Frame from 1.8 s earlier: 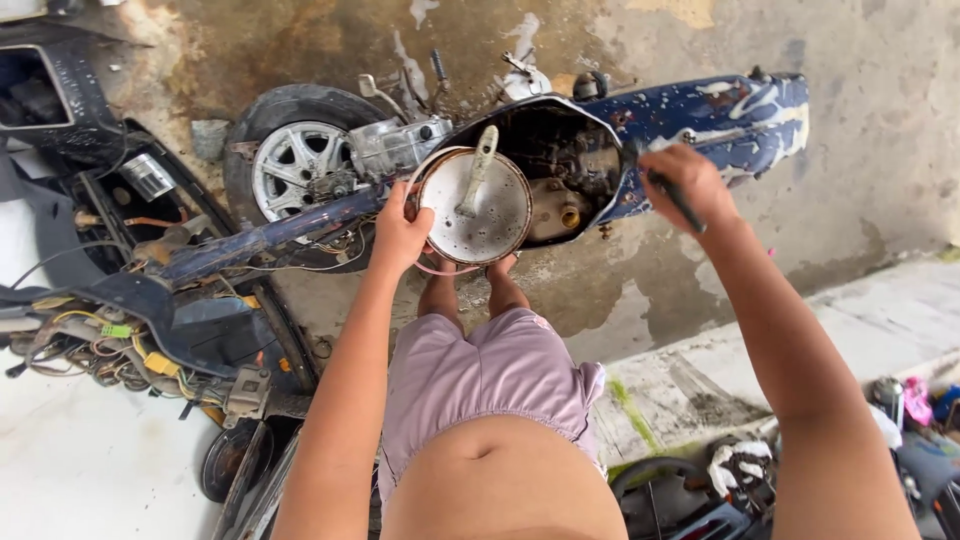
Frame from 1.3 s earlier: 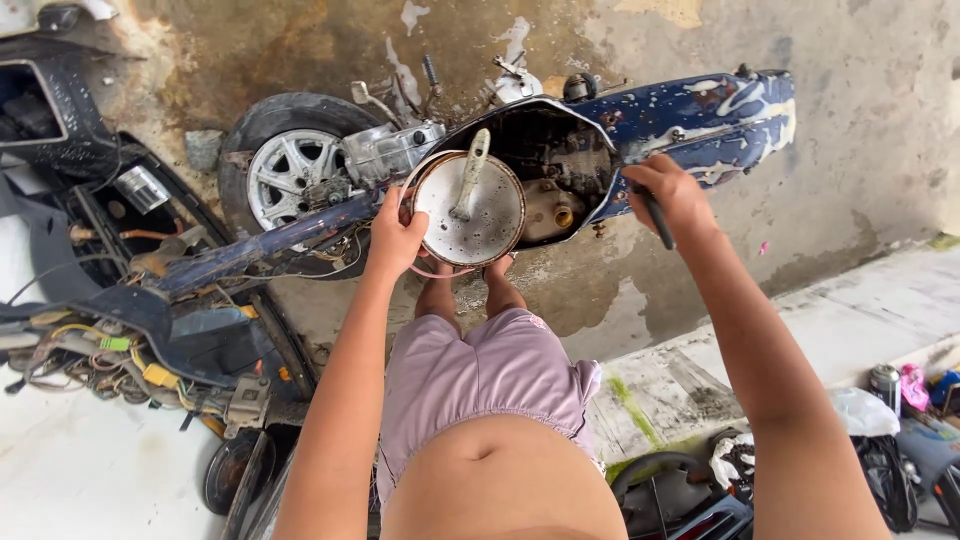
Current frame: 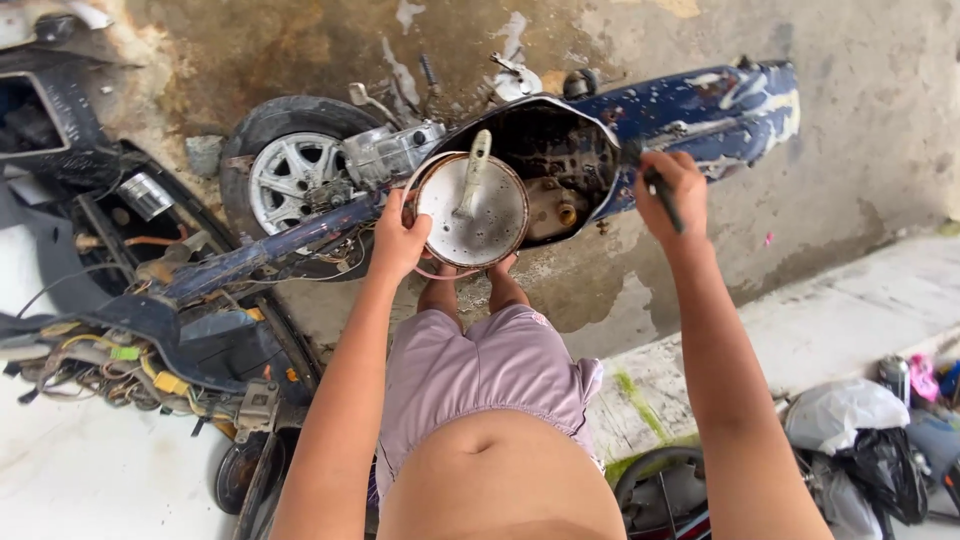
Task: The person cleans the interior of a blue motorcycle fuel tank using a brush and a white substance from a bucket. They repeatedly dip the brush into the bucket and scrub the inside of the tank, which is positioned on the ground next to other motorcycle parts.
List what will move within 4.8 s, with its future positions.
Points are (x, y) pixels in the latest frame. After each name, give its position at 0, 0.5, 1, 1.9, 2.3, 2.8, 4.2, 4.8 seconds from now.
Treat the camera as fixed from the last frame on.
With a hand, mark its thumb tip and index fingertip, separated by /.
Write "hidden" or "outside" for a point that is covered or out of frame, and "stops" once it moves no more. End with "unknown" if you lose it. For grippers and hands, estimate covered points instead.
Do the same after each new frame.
black brush with a red collar: (655, 183) (640, 192) (653, 159) (655, 119) (652, 139) (634, 129) (654, 181) (663, 185)
right hand: (641, 177)/(639, 161) (624, 200)/(614, 191) (637, 164)/(630, 157) (612, 127)/(621, 132) (621, 147)/(627, 155) (608, 123)/(613, 130) (635, 166)/(629, 156) (636, 162)/(638, 153)

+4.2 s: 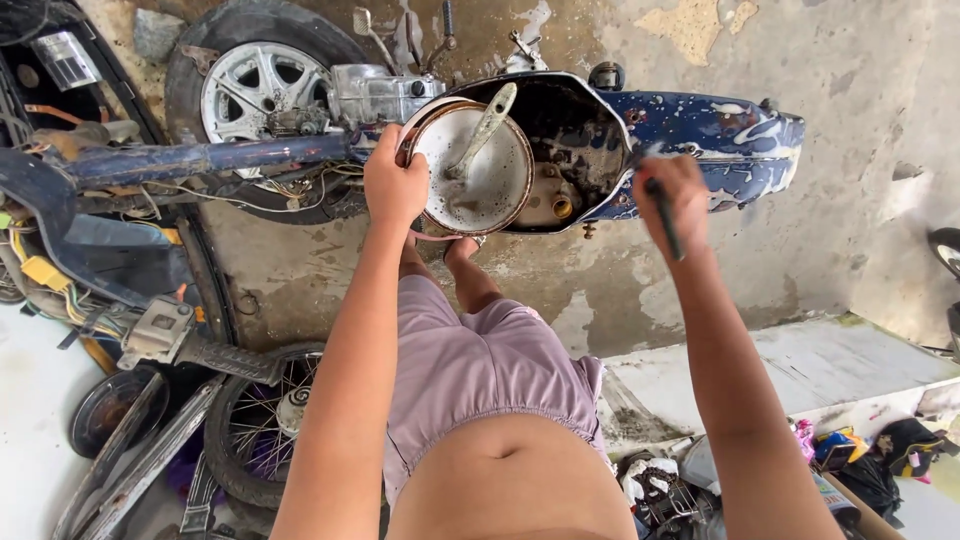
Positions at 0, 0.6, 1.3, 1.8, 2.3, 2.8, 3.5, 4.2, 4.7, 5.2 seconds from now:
black brush with a red collar: (657, 198) (664, 204) (661, 207) (631, 204) (676, 199) (646, 205) (672, 190) (704, 179) (706, 185) (471, 197)
right hand: (641, 178)/(640, 166) (643, 174)/(650, 165) (640, 174)/(651, 168) (625, 171)/(637, 165) (665, 166)/(673, 165) (628, 172)/(637, 168) (636, 163)/(641, 163) (659, 158)/(658, 159) (656, 158)/(660, 158) (462, 207)/(468, 183)

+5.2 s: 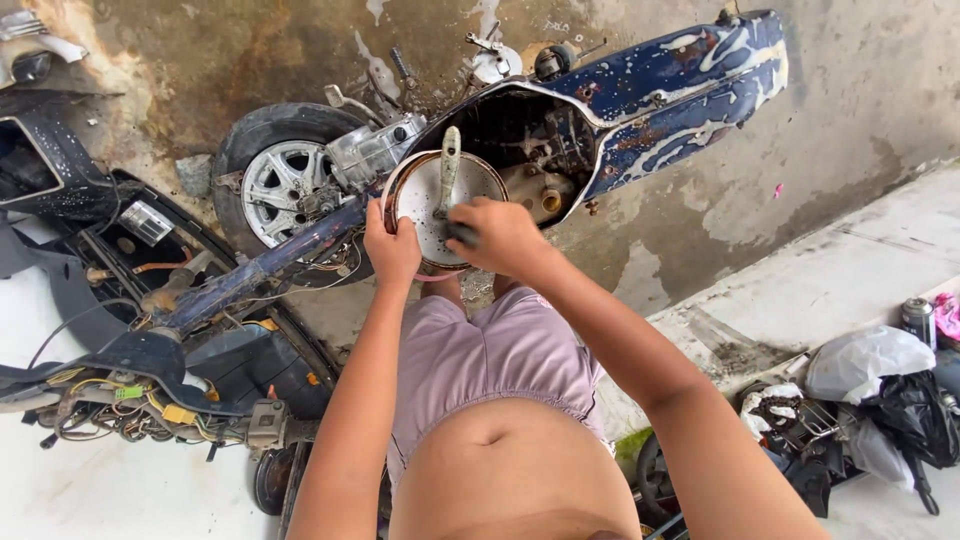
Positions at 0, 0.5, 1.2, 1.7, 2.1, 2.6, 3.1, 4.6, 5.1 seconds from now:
black brush with a red collar: (461, 233) (671, 166) (667, 123) (652, 126) (641, 115) (617, 97) (609, 84) (594, 158) (560, 225)
left hand: (399, 224)/(399, 209) (399, 223)/(397, 204) (401, 224)/(398, 206) (404, 221)/(400, 203) (402, 221)/(403, 208) (402, 219)/(401, 211) (405, 217)/(391, 198) (403, 215)/(390, 193) (402, 220)/(378, 195)
right hand: (456, 244)/(452, 221) (616, 151)/(626, 146) (622, 119)/(624, 124) (603, 129)/(611, 131) (603, 130)/(613, 139) (595, 127)/(606, 131) (590, 122)/(609, 107) (585, 164)/(590, 154) (508, 233)/(509, 208)

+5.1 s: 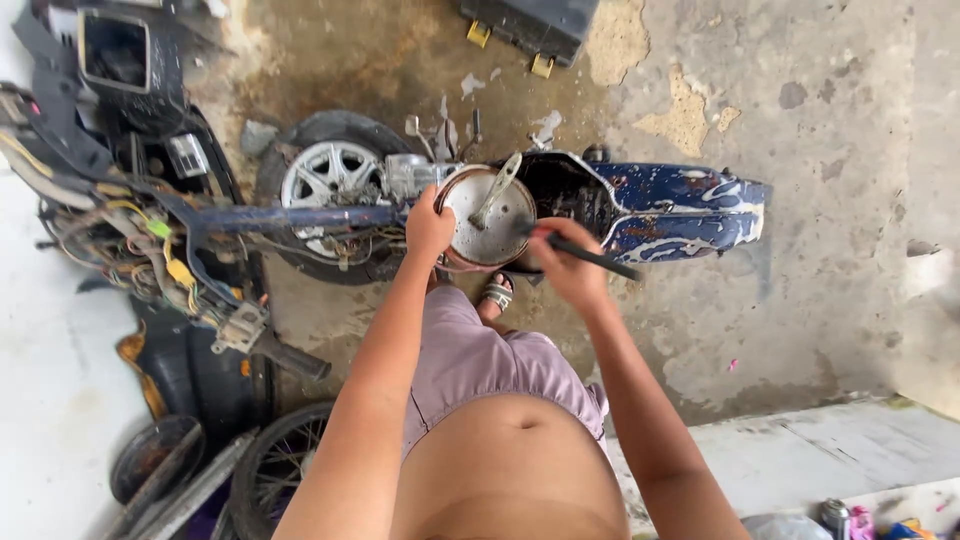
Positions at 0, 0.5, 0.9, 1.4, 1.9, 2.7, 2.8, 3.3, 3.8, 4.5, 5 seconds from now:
black brush with a red collar: (573, 251) (505, 248) (500, 252) (592, 224) (589, 220) (595, 226) (596, 216) (593, 230) (597, 251) (595, 222) (597, 223)
right hand: (532, 241)/(540, 223) (477, 248)/(488, 254) (489, 264)/(495, 263) (587, 238)/(595, 227) (581, 236)/(590, 222) (588, 238)/(595, 232) (588, 228)/(598, 218) (579, 245)/(588, 233) (600, 260)/(598, 262) (600, 228)/(602, 230) (600, 233)/(585, 216)

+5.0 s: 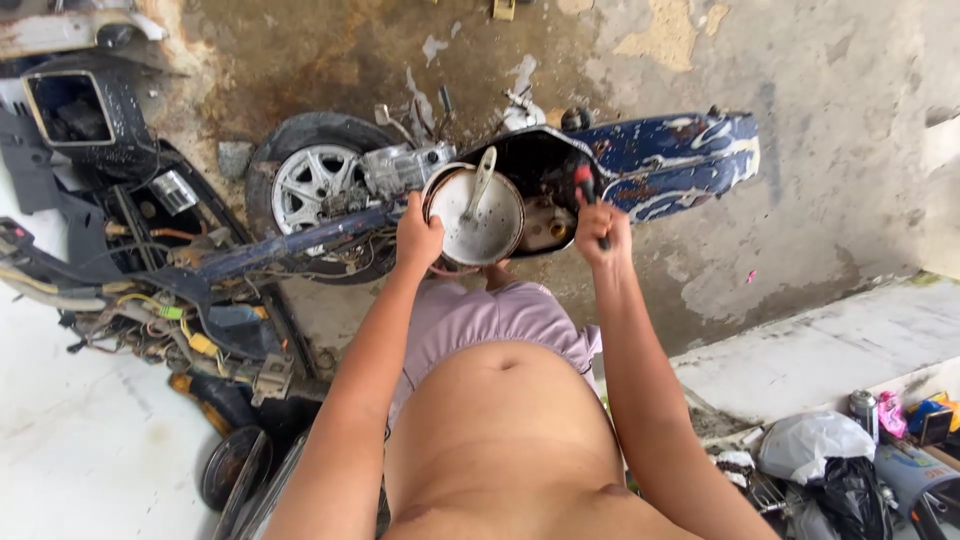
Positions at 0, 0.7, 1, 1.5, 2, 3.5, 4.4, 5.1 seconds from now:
black brush with a red collar: (590, 193) (600, 209) (595, 219) (586, 193) (587, 191) (590, 189) (591, 199) (579, 203)
right hand: (595, 204)/(576, 189) (609, 217)/(586, 205) (601, 224)/(591, 219) (581, 216)/(591, 194) (581, 209)/(588, 190) (591, 190)/(603, 206) (593, 204)/(591, 200) (574, 212)/(580, 197)

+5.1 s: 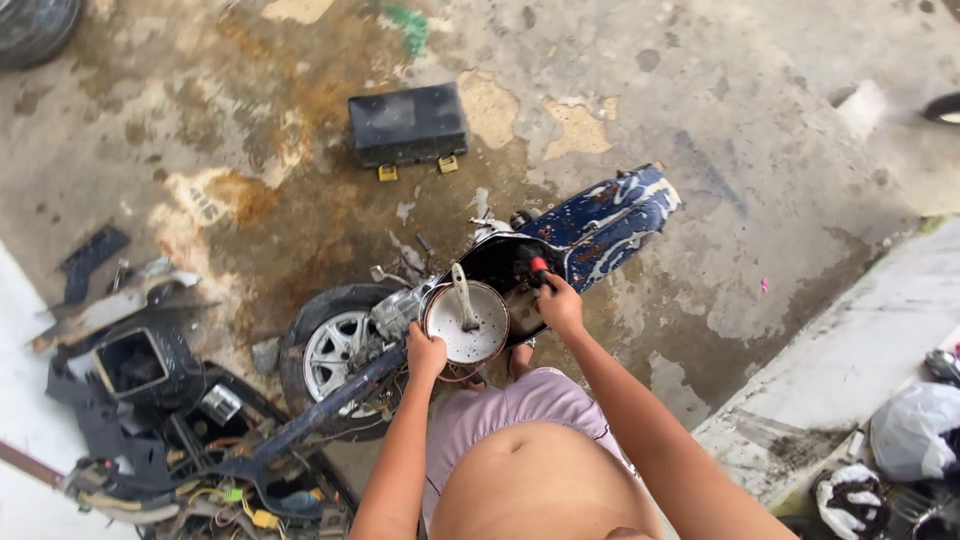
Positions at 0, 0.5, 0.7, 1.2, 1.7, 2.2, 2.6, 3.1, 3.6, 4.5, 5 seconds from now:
black brush with a red collar: (543, 279) (500, 329) (487, 322) (504, 336) (533, 258) (530, 264) (532, 269) (535, 259) (528, 268) stops
right hand: (541, 287)/(542, 274) (509, 339)/(503, 328) (499, 331)/(498, 329) (518, 347)/(507, 335) (545, 274)/(533, 255) (531, 267)/(525, 271) (535, 273)/(534, 278) (529, 268)/(532, 256) (526, 275)/(522, 270) (535, 277)/(535, 270) (532, 276)/(532, 270)

